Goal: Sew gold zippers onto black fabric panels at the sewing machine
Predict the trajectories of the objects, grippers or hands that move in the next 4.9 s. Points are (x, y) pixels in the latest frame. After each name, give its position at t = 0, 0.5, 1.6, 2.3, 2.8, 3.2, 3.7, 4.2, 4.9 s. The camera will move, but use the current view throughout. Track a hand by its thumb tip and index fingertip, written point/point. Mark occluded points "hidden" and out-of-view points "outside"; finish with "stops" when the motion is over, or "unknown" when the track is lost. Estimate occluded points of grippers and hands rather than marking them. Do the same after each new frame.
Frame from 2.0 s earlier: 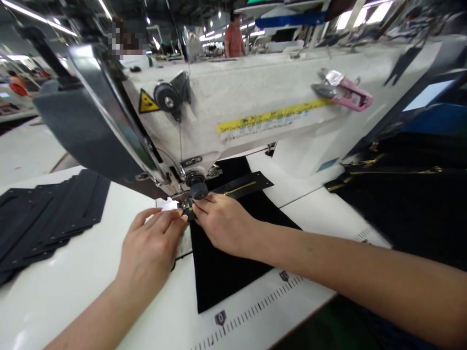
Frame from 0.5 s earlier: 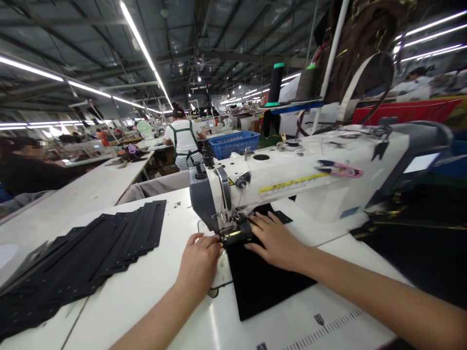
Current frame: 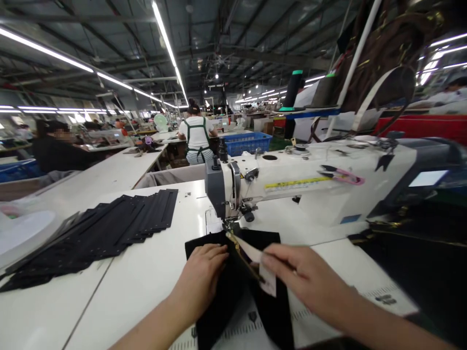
black fabric panel with gold zipper: (241, 282) (252, 274) (266, 254) (267, 270) (268, 272) (266, 276) (267, 277) (264, 272) (266, 258)
left hand: (220, 263)/(233, 259) (235, 248)/(243, 244) (222, 251)/(229, 254) (227, 254)/(234, 251) (228, 255)/(235, 249) (224, 251)/(232, 238) (229, 249)/(237, 246) (226, 246)/(236, 242) (229, 266)/(238, 262)
right hand: (264, 260)/(265, 279) (261, 245)/(269, 263) (256, 228)/(257, 227) (273, 220)/(263, 208) (265, 219)/(268, 220) (243, 239)/(237, 232) (244, 245)/(236, 235) (242, 240)/(234, 230) (250, 295)/(241, 292)

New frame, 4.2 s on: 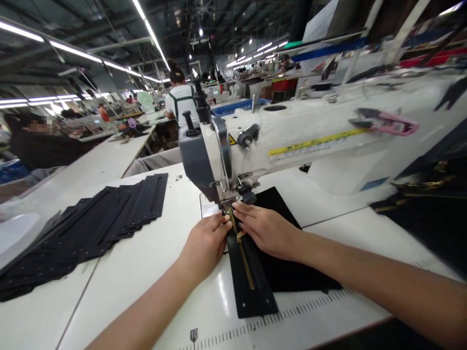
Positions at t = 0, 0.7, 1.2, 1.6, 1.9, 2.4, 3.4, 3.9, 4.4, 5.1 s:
black fabric panel with gold zipper: (270, 259) (272, 244) (271, 236) (262, 222) (264, 217) (255, 230) (258, 201) (260, 212) (262, 210) (262, 200)
left hand: (223, 233)/(235, 227) (228, 257)/(238, 250) (225, 249)/(237, 244) (224, 234)/(234, 229) (224, 227)/(232, 223) (219, 239)/(235, 224) (233, 244)/(226, 234) (227, 250)/(236, 244) (226, 244)/(237, 240) (225, 227)/(231, 225)
right hand: (242, 224)/(231, 213) (255, 297)/(244, 287) (255, 285)/(241, 278) (247, 258)/(235, 258) (240, 250)/(233, 249) (233, 211)/(238, 212) (241, 227)/(237, 231) (241, 249)/(233, 245) (243, 245)/(231, 241) (235, 229)/(228, 222)

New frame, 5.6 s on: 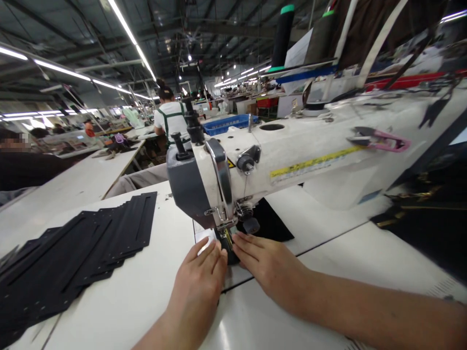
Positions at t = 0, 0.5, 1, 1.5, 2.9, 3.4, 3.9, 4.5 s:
black fabric panel with gold zipper: (263, 224) (264, 218) (263, 216) (262, 214) (275, 254) (275, 251) (283, 264) (270, 276)
left hand: (223, 263)/(232, 256) (222, 248)/(227, 245) (222, 245)/(224, 243) (221, 243)/(223, 242) (208, 260)/(220, 272) (306, 328)/(304, 286) (234, 281)/(241, 272) (220, 257)/(227, 252)
right hand: (243, 257)/(230, 246) (242, 243)/(224, 240) (235, 242)/(227, 243) (234, 240)/(226, 243) (250, 286)/(251, 286) unknown

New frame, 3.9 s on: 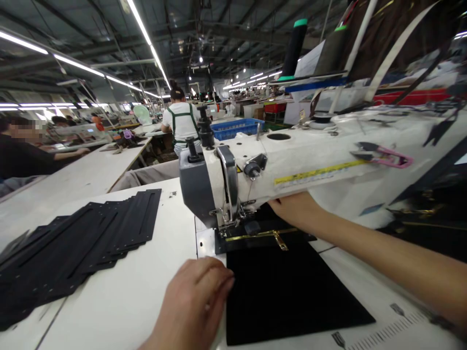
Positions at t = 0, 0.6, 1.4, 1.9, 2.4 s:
black fabric panel with gold zipper: (281, 267) (267, 278) (267, 277) (266, 271) (269, 272)
left hand: (232, 280)/(240, 272) (220, 256)/(227, 252) (221, 250)/(226, 247) (218, 242)/(223, 244) (218, 245)/(223, 248)

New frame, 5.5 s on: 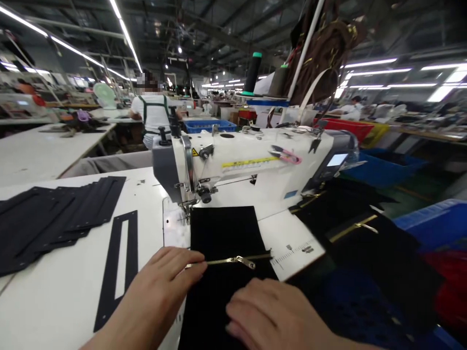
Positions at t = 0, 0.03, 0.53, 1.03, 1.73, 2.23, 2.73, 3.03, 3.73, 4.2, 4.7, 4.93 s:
black fabric panel with gold zipper: (226, 264) (227, 265) (229, 270) (283, 237) (237, 257) (233, 258) (233, 263) (228, 253) (235, 276) (235, 259) (233, 245) (233, 241)
black slotted zipper facing strip: (120, 264) (120, 264) (120, 264) (120, 264) (120, 264) (120, 264) (127, 301) (145, 290) (173, 295) (202, 270) (202, 247) (202, 242)
left hand: (187, 282)/(206, 274) (198, 275)/(212, 270) (208, 266)/(211, 270) (201, 226)/(208, 223) (220, 297)/(200, 230) (213, 294)/(209, 269) outside/(136, 305) (128, 343)/(145, 296) (151, 263)/(168, 247) (186, 254)/(195, 250) unknown
right hand: (234, 308)/(230, 305) (243, 293)/(237, 294) (264, 269)/(265, 276) (344, 332)/(291, 302) (233, 206)/(236, 206) (209, 247)/(198, 233) (207, 250)/(196, 236) (206, 248)/(192, 234) (206, 254)/(196, 237) (206, 254)/(193, 233) (201, 266)/(196, 227) (202, 256)/(198, 225)

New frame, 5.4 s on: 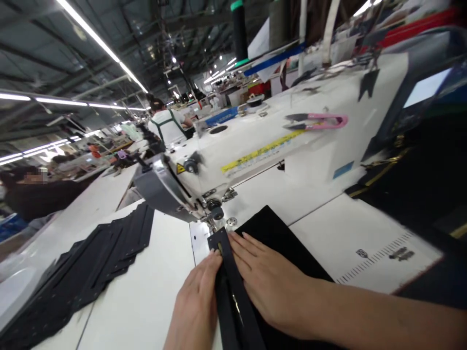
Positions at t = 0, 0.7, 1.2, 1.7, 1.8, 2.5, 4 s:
black fabric panel with gold zipper: (274, 277) (264, 269) (253, 248) (255, 251) (255, 251) (262, 258) (253, 245)
black slotted zipper facing strip: (233, 294) (233, 284) (227, 264) (229, 268) (229, 267) (235, 278) (224, 260)
left hand: (210, 282)/(223, 261) (211, 263)/(222, 251) (212, 257)/(222, 244) (213, 257)/(222, 244) (213, 257)/(222, 244) (217, 253)/(223, 245) (211, 260)/(219, 250)
right hand: (238, 283)/(220, 253) (235, 262)/(214, 242) (236, 257)/(213, 238) (236, 256)/(214, 238) (236, 256)/(214, 238) (234, 256)/(215, 239) (242, 303)/(240, 306)

